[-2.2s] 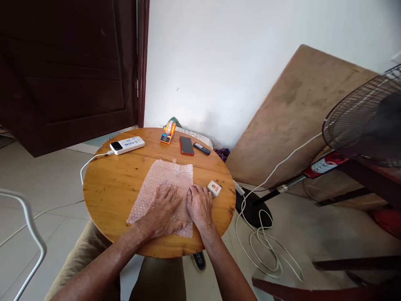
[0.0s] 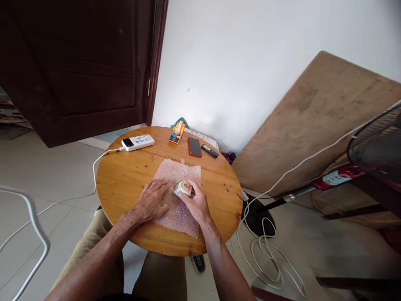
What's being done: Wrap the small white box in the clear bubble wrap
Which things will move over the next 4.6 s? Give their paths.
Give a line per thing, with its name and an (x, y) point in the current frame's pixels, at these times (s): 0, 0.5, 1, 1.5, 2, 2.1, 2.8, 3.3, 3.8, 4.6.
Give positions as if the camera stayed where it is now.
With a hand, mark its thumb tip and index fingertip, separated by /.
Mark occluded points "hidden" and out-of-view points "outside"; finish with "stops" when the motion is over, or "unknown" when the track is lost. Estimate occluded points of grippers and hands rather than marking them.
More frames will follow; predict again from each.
clear bubble wrap sheet: (175, 197) (175, 197) (175, 197) (175, 197) (175, 197) (175, 197) (177, 184) stops
left hand: (162, 203)/(171, 185) (161, 202)/(172, 183) (161, 202)/(172, 183) (161, 202)/(172, 183) (161, 201)/(172, 182) (162, 200)/(170, 181) (171, 202)/(174, 188) (171, 186)/(172, 186) stops
right hand: (180, 193)/(182, 181) (179, 199)/(178, 182) (178, 199)/(177, 183) (178, 199)/(176, 183) (181, 198)/(184, 178) (184, 201)/(184, 183) (186, 198)/(180, 201) (188, 187)/(186, 191) (185, 189)/(185, 191) (188, 188)/(192, 193)

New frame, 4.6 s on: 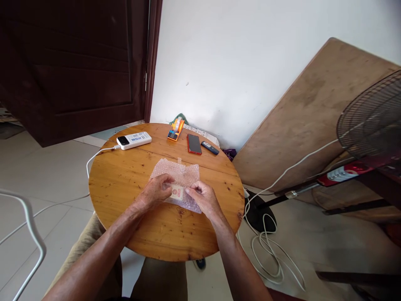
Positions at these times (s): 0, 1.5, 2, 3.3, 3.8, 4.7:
left hand: (168, 189)/(174, 183) (169, 188)/(174, 185) (169, 187)/(173, 183) (157, 189)/(153, 185) (168, 186)/(165, 190) (170, 195)/(173, 196)
right hand: (187, 188)/(192, 193) (180, 193)/(175, 188) (179, 192)/(172, 189) (177, 192)/(171, 193) (176, 192)/(171, 193) (185, 192)/(182, 186)

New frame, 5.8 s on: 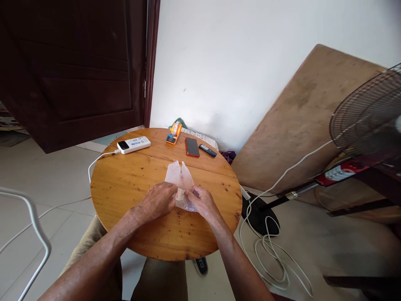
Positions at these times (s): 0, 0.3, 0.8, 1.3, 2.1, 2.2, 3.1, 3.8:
right hand: (186, 192)/(189, 199) (183, 191)/(187, 191) (181, 190)/(187, 175) (182, 188)/(186, 175) (179, 183)/(184, 172) (180, 184)/(185, 173) (181, 193)/(182, 171) (188, 183)/(181, 171)

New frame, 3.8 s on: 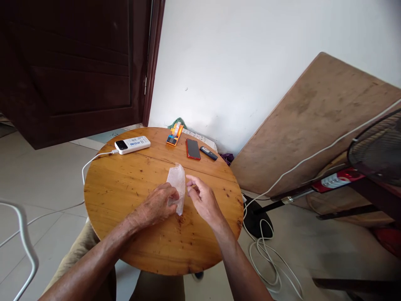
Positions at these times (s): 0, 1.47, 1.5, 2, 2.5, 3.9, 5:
clear bubble wrap sheet: (177, 188) (177, 192) (176, 192) (177, 190) (177, 190) (174, 197) (171, 206)
left hand: (171, 204)/(176, 202) (173, 207)/(185, 195) (173, 207)/(185, 194) (174, 206)/(183, 197) (173, 207)/(183, 196) (170, 199)/(168, 188) (170, 204)/(176, 194)
right hand: (190, 189)/(183, 176) (173, 182)/(173, 184) (173, 183)/(173, 184) (183, 174)/(183, 172) (177, 175)/(181, 175) (181, 199)/(180, 201) (180, 210)/(172, 213)

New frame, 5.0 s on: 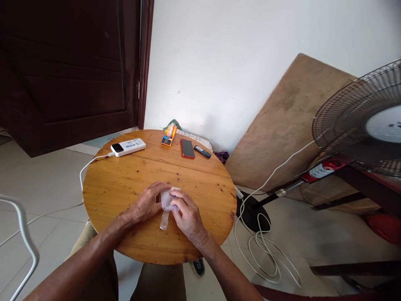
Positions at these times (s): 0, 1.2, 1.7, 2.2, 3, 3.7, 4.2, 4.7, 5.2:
left hand: (167, 200)/(172, 190) (169, 198)/(168, 179) (169, 197)/(169, 177) (169, 199)/(173, 178) (169, 192)/(168, 178) (168, 188)/(168, 181) (167, 191)/(167, 180) stops
right hand: (176, 205)/(169, 207) (170, 197)/(168, 189) (175, 192)/(175, 179) (169, 185)/(165, 182) (171, 181)/(167, 185) (172, 185)/(166, 187) (172, 185)/(167, 187) (169, 190)/(164, 192) (169, 193)/(164, 193)

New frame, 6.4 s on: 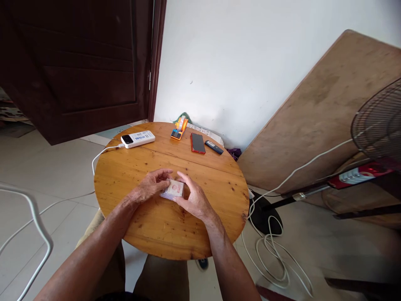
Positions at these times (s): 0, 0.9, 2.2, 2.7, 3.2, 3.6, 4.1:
left hand: (173, 183)/(174, 172) (172, 181)/(171, 169) (165, 169)/(163, 167) (172, 179)/(171, 174) stops
right hand: (175, 198)/(176, 172) (175, 201)/(179, 172) (184, 188)/(183, 188) (182, 189)/(181, 186) (184, 198)/(183, 172) (186, 195)/(182, 176) (179, 188)/(175, 188)

